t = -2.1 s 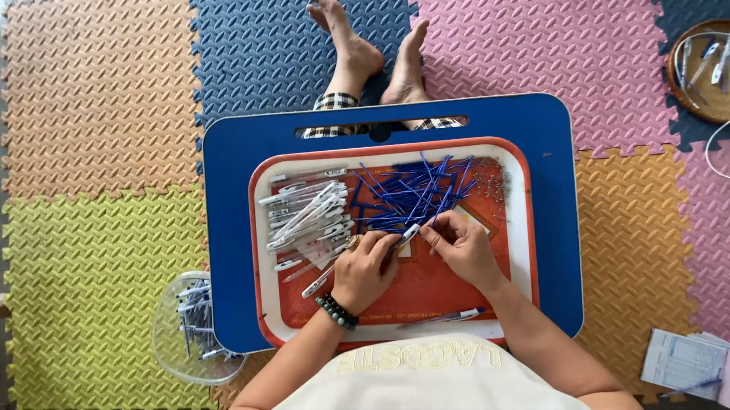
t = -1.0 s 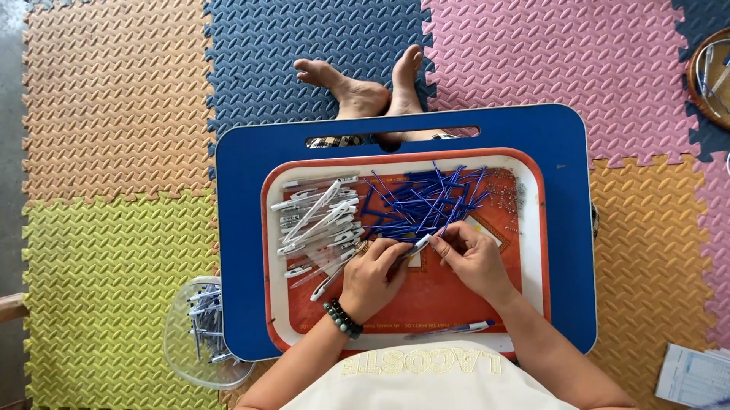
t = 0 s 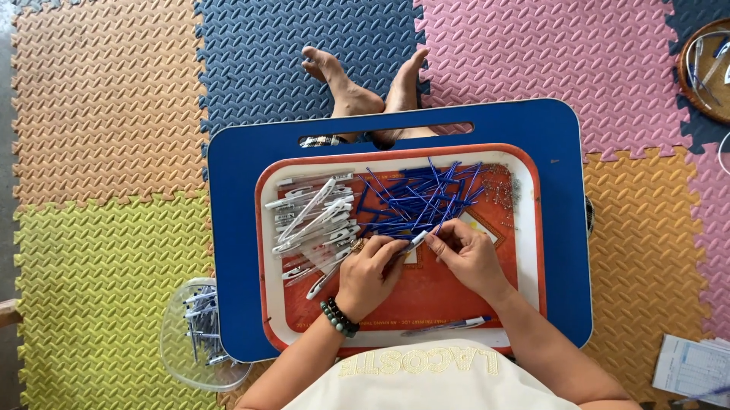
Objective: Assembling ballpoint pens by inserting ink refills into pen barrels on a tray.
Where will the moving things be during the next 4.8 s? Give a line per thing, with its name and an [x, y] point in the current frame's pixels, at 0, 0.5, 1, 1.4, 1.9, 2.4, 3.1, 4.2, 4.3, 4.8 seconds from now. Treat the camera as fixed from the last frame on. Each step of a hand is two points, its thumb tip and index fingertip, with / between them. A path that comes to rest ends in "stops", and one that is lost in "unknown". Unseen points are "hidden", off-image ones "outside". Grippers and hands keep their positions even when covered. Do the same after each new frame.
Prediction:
clear pen barrel with white clip: [408, 247] [409, 245] [393, 251] [397, 261] [400, 264] [390, 264] [405, 298] [382, 303] [381, 304] [334, 242]
blue ink refill: [439, 223] [441, 221] [454, 239] [444, 253] [441, 260] [441, 222] hidden hidden hidden hidden
blue ink refill: hidden hidden hidden hidden hidden hidden hidden [425, 240] [428, 236] [506, 193]
left hand: [400, 256]/[406, 243] [399, 254]/[406, 242] [392, 253]/[397, 234] [398, 263]/[396, 235] [404, 267]/[400, 238] [394, 265]/[389, 234] [407, 301]/[414, 271] [383, 290]/[392, 287] [384, 291]/[392, 288] [333, 254]/[325, 217]
right hand: [430, 240]/[433, 240] [430, 235]/[432, 236] [426, 244]/[432, 240] [404, 254]/[414, 250] [402, 258]/[414, 256] [418, 250]/[434, 193] [462, 197]/[451, 199] [428, 239]/[409, 239] [432, 232]/[416, 236] [497, 192]/[483, 200]

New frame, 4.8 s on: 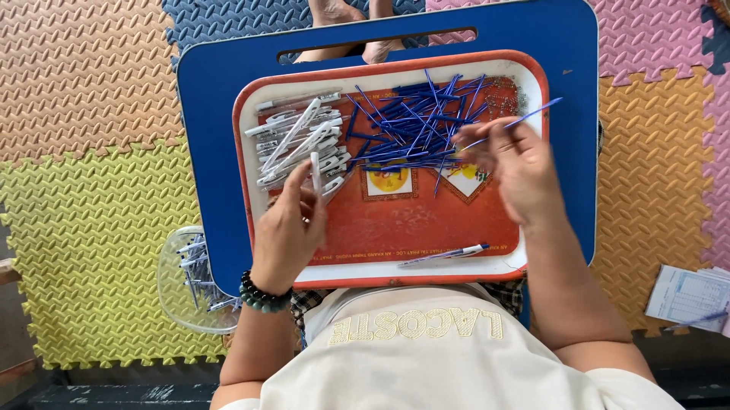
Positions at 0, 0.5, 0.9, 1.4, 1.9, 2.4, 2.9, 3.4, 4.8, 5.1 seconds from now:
clear pen barrel with white clip: [445, 254] [445, 254] [424, 234] [392, 209] [397, 212] [397, 210] [396, 218] [396, 245] [361, 248] [338, 210]
blue ink refill: [511, 124] [528, 117] [502, 149] [449, 192] [449, 201] [445, 205] [452, 175] [494, 137] hidden hidden
blue ink refill: hidden hidden hidden hidden hidden hidden hidden hidden [419, 182] [470, 147]
left hand: [317, 201]/[304, 160] [425, 249]/[428, 232] [418, 244]/[426, 224] [387, 210]/[391, 175] [396, 214]/[396, 176] [395, 213]/[391, 178] [392, 217]/[396, 184] [393, 249]/[406, 217] [370, 227]/[377, 219] [340, 214]/[321, 164]
right hand: [500, 122]/[484, 133] [506, 120]/[494, 127] [462, 147]/[468, 143] [405, 200]/[418, 193] [408, 204]/[417, 202] [404, 199]/[415, 199] [414, 176]/[417, 161] [465, 135]/[453, 140] [435, 163]/[420, 171] [473, 142]/[469, 138]

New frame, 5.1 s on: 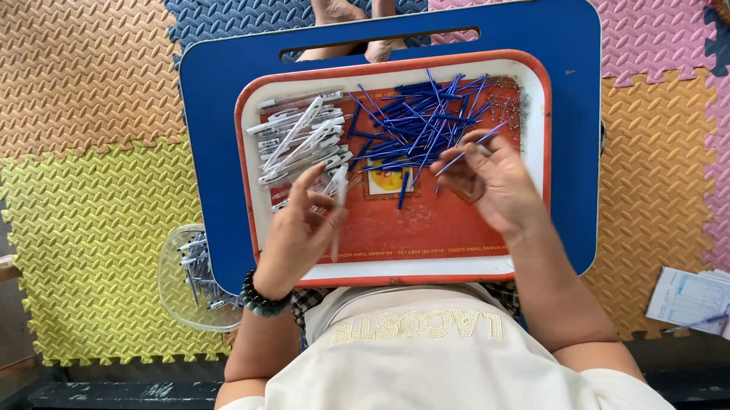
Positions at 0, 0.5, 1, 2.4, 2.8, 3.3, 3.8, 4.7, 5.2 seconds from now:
clear pen barrel with white clip: [339, 211] [325, 215] stops
clear pen barrel with white clip: hidden hidden hidden [176, 275] [57, 293] [366, 223] [384, 233] [399, 211] [405, 215]
clear pen barrel with white clip: hidden hidden hidden [157, 285] [11, 322] [330, 239] [377, 250] hidden hidden
clear pen barrel with white clip: hidden hidden hidden hidden [113, 274] [397, 258] [410, 250] stops
blue ink refill: [471, 149] [561, 112] [570, 119] [561, 123] [564, 129] [551, 128] [508, 169] [455, 184] [450, 204]
left hand: [341, 214]/[322, 165] [316, 187]/[303, 158] [200, 226]/[175, 224] [177, 271]/[157, 269] [64, 288]/[24, 287] [372, 225]/[366, 196] [389, 239]/[386, 227] [407, 213]/[400, 185] [416, 218]/[406, 187]
right hand: [473, 145]/[470, 140] [535, 117]/[541, 112] [547, 116]/[543, 118] [535, 125]/[535, 127] [541, 131]/[539, 133] [534, 128]/[526, 132] [506, 142]/[496, 157] [424, 199]/[428, 192] [411, 207]/[422, 203]

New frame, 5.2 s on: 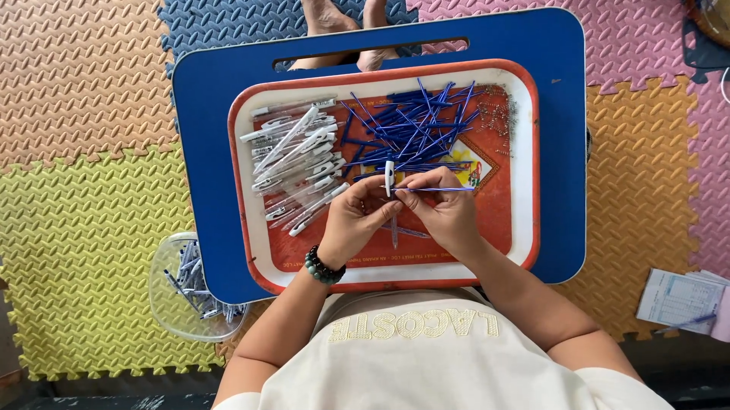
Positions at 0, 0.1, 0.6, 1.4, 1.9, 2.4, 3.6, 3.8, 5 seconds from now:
clear pen barrel with white clip: [392, 203] [392, 203] [393, 205] [398, 223] [398, 243] [382, 243] [357, 237] [293, 181] hidden
blue ink refill: [435, 189] [435, 190] [433, 201] [446, 166] [492, 147] [477, 160] [446, 176] [511, 154] hidden
blue ink refill: hidden hidden hidden hidden [427, 189] [398, 180] [424, 173] [491, 140] [452, 176]
left hand: [402, 205]/[393, 176] [403, 207]/[393, 178] [401, 206]/[390, 182] [407, 229]/[403, 200] [403, 247]/[405, 220] [389, 247]/[384, 196] [359, 222]/[370, 200] [297, 186]/[279, 160] [324, 210]/[304, 148]
right hand: [397, 193]/[408, 189] [397, 192]/[408, 189] [394, 195]/[411, 197] [411, 176]/[412, 179] [459, 139]/[451, 145] [442, 155]/[437, 155] [422, 173]/[418, 177] [483, 139]/[479, 140] [436, 172]/[430, 162]

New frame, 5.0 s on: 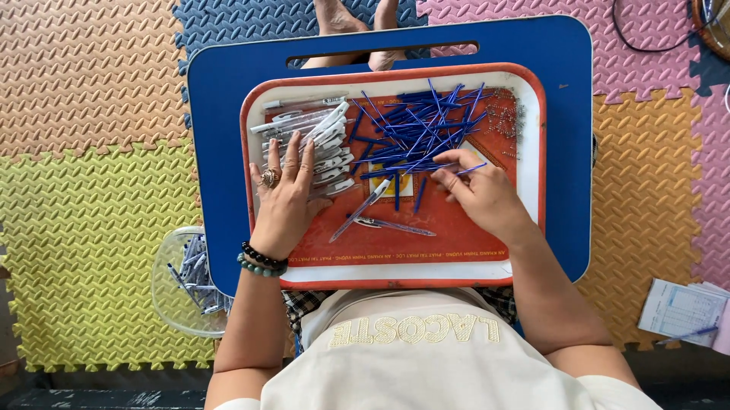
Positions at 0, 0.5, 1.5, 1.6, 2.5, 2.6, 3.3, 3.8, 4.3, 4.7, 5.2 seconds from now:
clear pen barrel with white clip: [360, 210] [369, 197] [399, 203] [399, 203] [408, 211] [414, 215] [400, 239] [390, 228] [399, 239] [385, 226] [313, 141]
blue ink refill: [459, 174] [445, 179] [439, 193] [438, 196] [457, 172] [456, 174] [511, 152] hidden hidden hidden hidden
blue ink refill: hidden hidden hidden hidden hidden hidden [433, 184] [393, 165] [428, 172] [427, 172] [548, 124]
left hand: [328, 205]/[311, 142] [370, 205]/[371, 184] [390, 211]/[385, 175] [391, 211]/[384, 175] [402, 214]/[397, 180] [407, 223]/[406, 188] [392, 249]/[402, 211] [383, 232]/[384, 182] [393, 228]/[400, 198] [374, 215]/[387, 211] [289, 156]/[297, 140]
right hand: [443, 170]/[437, 159] [417, 195]/[422, 191] [403, 199]/[410, 194] [404, 200]/[409, 194] [425, 180]/[427, 167] [422, 174]/[419, 174] [484, 137]/[472, 141] [421, 175]/[445, 130] [433, 165]/[423, 174] [430, 169]/[424, 179] [536, 122]/[525, 132]

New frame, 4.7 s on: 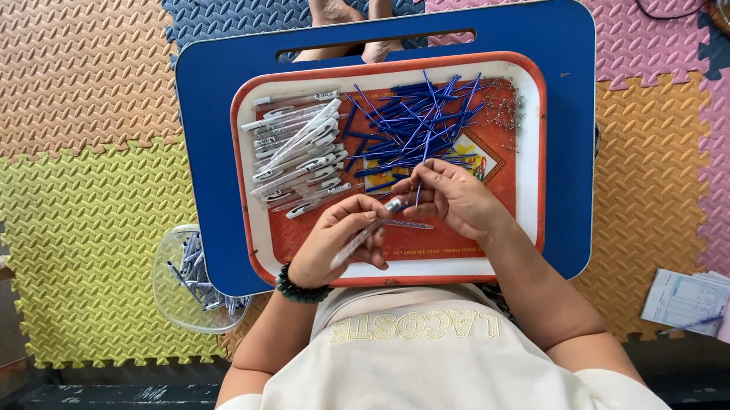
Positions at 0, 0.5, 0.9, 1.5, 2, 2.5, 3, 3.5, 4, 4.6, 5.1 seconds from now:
clear pen barrel with white clip: [365, 233] [299, 138] hidden hidden hidden hidden hidden hidden hidden hidden hidden
clear pen barrel with white clip: [395, 223] [395, 223] [395, 223] [395, 223] [395, 223] [395, 223] [395, 223] [374, 235] [348, 214] [392, 213] [393, 213]
blue ink refill: [423, 169] [547, 118] [537, 123] [540, 121] [538, 118] [536, 120] [542, 121] [431, 176] [427, 174] [443, 200] [440, 211]
left hand: [369, 214]/[383, 210] [283, 154]/[290, 137] [305, 154]/[322, 120] [359, 122]/[314, 76] [325, 128]/[298, 92] [321, 129]/[295, 90] [370, 221]/[370, 214] [356, 246]/[359, 227] [318, 180]/[337, 178] [396, 215]/[389, 176] [398, 218]/[389, 181]
right hand: [426, 165]/[421, 176] [534, 117]/[524, 126] [526, 122]/[514, 131] [527, 120]/[517, 129] [525, 119]/[515, 128] [524, 118]/[514, 126] [535, 121]/[520, 133] [423, 177]/[421, 183] [410, 197]/[407, 190] [403, 208]/[414, 201] [398, 206]/[410, 205]

